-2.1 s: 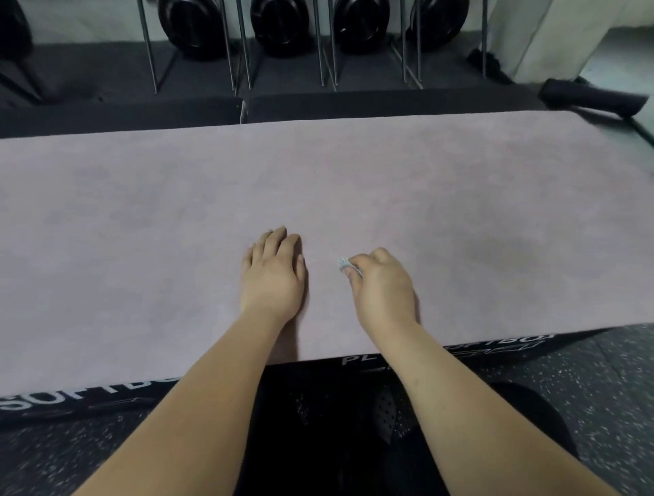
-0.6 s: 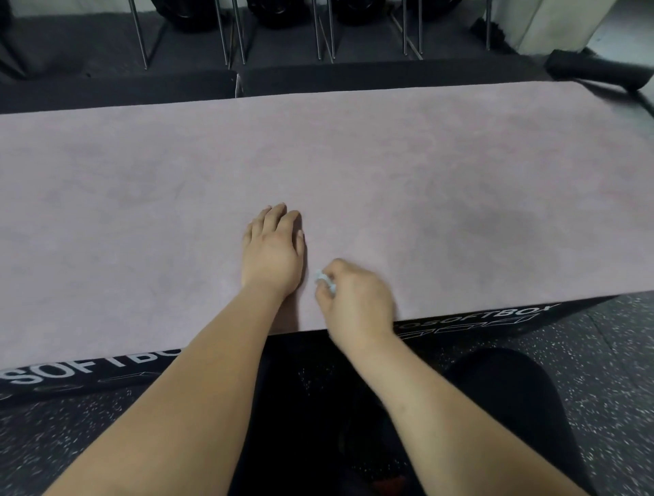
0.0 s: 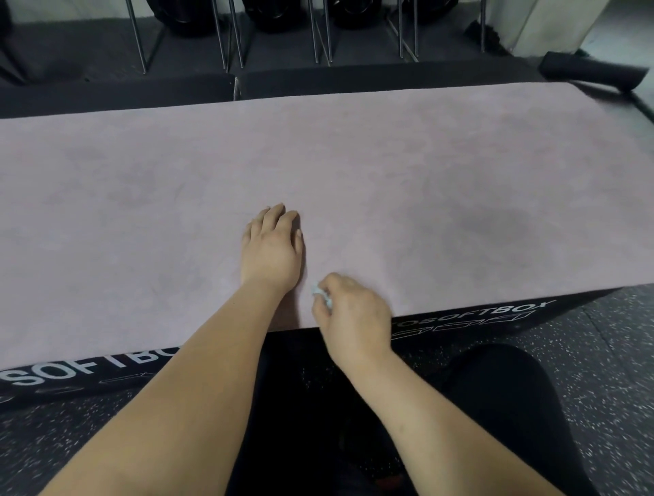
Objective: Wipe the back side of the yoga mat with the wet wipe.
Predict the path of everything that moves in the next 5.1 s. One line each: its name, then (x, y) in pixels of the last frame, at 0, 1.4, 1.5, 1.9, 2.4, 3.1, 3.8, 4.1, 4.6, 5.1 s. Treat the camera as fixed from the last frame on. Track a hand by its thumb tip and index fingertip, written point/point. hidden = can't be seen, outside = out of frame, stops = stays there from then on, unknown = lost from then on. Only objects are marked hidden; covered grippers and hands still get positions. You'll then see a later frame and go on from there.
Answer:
crumpled white wet wipe: (322, 294) (439, 293) (421, 293) (460, 271) (423, 259) (437, 228) (414, 217) (363, 226) (347, 218) (397, 200)
left hand: (293, 232)/(290, 216) (335, 246)/(329, 240) (337, 244)/(329, 239) (336, 242)/(327, 238) (334, 247)/(327, 241) (336, 246)/(328, 240) (335, 246)/(328, 240) (332, 250)/(327, 241) (332, 250)/(327, 241) (327, 239)/(321, 232)
right hand: (319, 295)/(324, 293) (437, 290)/(440, 292) (417, 293)/(421, 293) (454, 270)/(461, 273) (421, 257)/(426, 260) (437, 225)/(443, 230) (415, 216)/(421, 221) (363, 226)/(367, 223) (345, 216)/(350, 218) (396, 199)/(403, 204)

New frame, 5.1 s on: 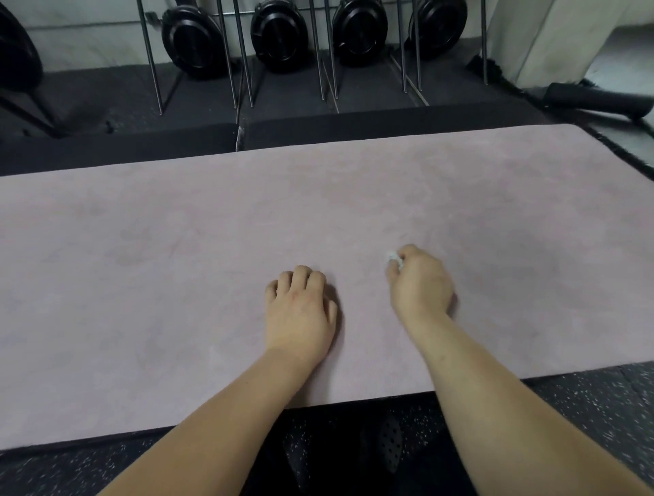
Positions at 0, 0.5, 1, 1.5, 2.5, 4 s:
crumpled white wet wipe: (395, 259) (416, 244) (410, 233) (362, 233) (326, 225) (375, 179)
left hand: (321, 303)/(316, 293) (315, 262)/(310, 255) (315, 263)/(311, 256) (315, 264)/(311, 256) (317, 262)/(311, 257) (309, 211)/(305, 206)
right hand: (394, 259)/(402, 263) (414, 244)/(421, 248) (409, 232)/(418, 236) (359, 231)/(370, 235) (326, 223)/(332, 226) (375, 177)/(384, 180)

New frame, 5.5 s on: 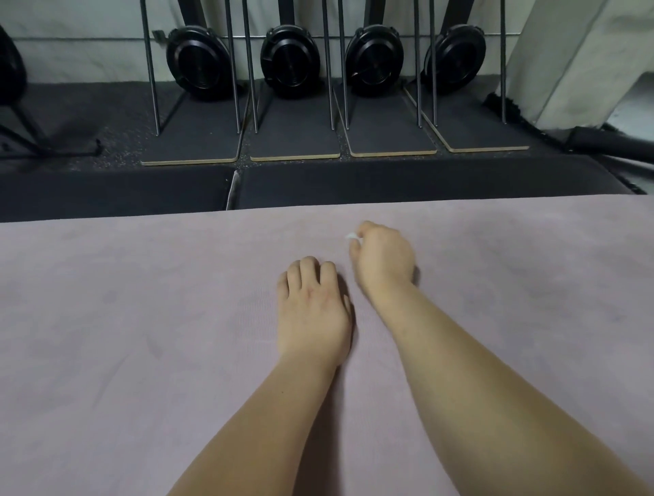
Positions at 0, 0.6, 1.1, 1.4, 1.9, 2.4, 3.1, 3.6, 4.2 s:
crumpled white wet wipe: (355, 238) (343, 223) (358, 203) (350, 201) (367, 206) (414, 208) (379, 231) (449, 228) (477, 233)
right hand: (358, 235)/(364, 240) (350, 220)/(353, 223) (371, 207)/(369, 207) (361, 206)/(361, 203) (368, 206)/(372, 209) (420, 211)/(417, 211) (384, 228)/(393, 232) (461, 229)/(465, 232) (491, 237)/(491, 238)

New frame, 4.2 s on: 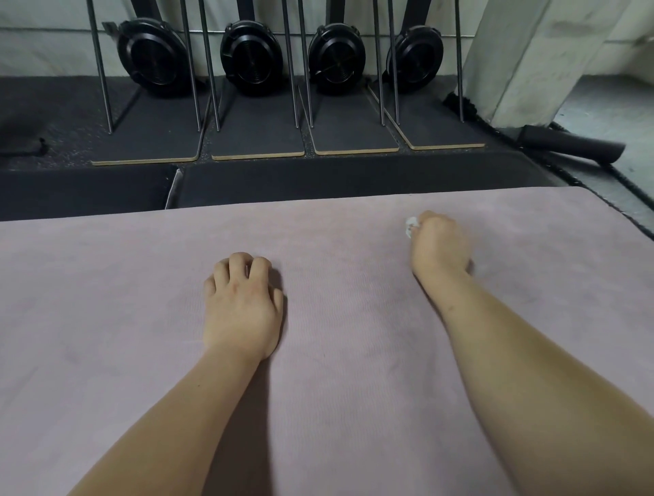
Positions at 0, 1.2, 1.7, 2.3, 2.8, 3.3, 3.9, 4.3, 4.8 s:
crumpled white wet wipe: (412, 226) (420, 238) (412, 245) (415, 244) (419, 247) (358, 267) (376, 276) (435, 274) (421, 270)
left hand: (268, 291)/(261, 277) (269, 290)/(263, 278) (268, 291)/(262, 278) (267, 291)/(260, 278) (357, 353)/(346, 329) (360, 354)/(347, 337) stops
right hand: (424, 229)/(424, 231) (438, 243)/(439, 247) (433, 249)/(434, 253) (418, 252)/(423, 248) (428, 255)/(425, 246) (369, 268)/(363, 266) (383, 279)/(379, 277) (451, 282)/(444, 280) (434, 281)/(427, 270)

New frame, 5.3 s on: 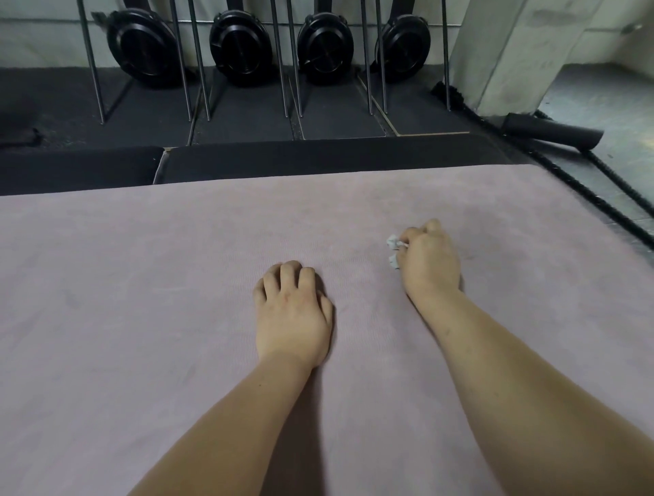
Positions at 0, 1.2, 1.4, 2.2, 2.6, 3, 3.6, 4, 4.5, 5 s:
crumpled white wet wipe: (395, 248) (384, 264) (394, 262) (342, 303) (441, 286) (402, 324) (442, 353) (388, 410) (400, 401) (470, 404)
left hand: (317, 297)/(307, 285) (317, 298)/(306, 286) (317, 298)/(306, 286) (318, 298)/(307, 286) (319, 298)/(306, 285) (351, 341)/(347, 319) (362, 362)/(353, 326) (363, 363)/(354, 328) stops
right hand: (408, 250)/(405, 249) (390, 279)/(389, 278) (403, 275)/(399, 273) (350, 314)/(343, 305) (450, 306)/(440, 294) (411, 348)/(402, 334) (449, 371)/(438, 356) (397, 431)/(384, 416) (409, 415)/(404, 399) (478, 416)/(476, 414)

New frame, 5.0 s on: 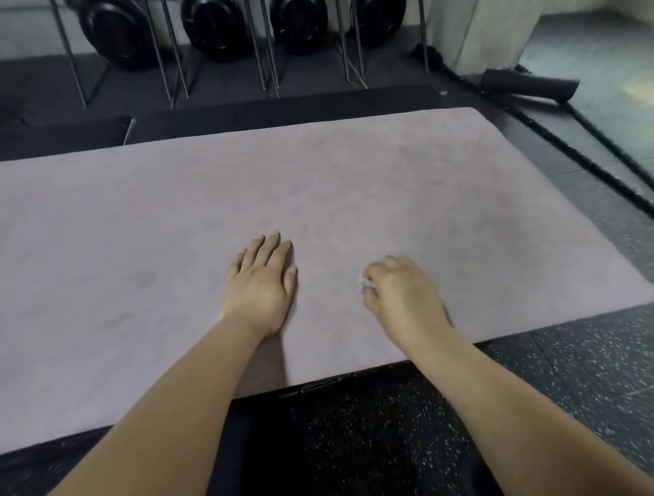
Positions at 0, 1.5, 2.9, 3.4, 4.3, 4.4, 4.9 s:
crumpled white wet wipe: (366, 283) (370, 338) (407, 271) (432, 249) (400, 223) (371, 221) (408, 199)
left hand: (289, 266)/(283, 242) (335, 258)/(328, 242) (335, 259)/(328, 243) (336, 258)/(329, 243) (337, 217)/(320, 206) stops
right hand: (371, 291)/(370, 290) (374, 342)/(373, 334) (410, 275)/(411, 270) (434, 251)/(432, 245) (409, 221)/(409, 219) (371, 227)/(371, 223) (413, 205)/(411, 199)

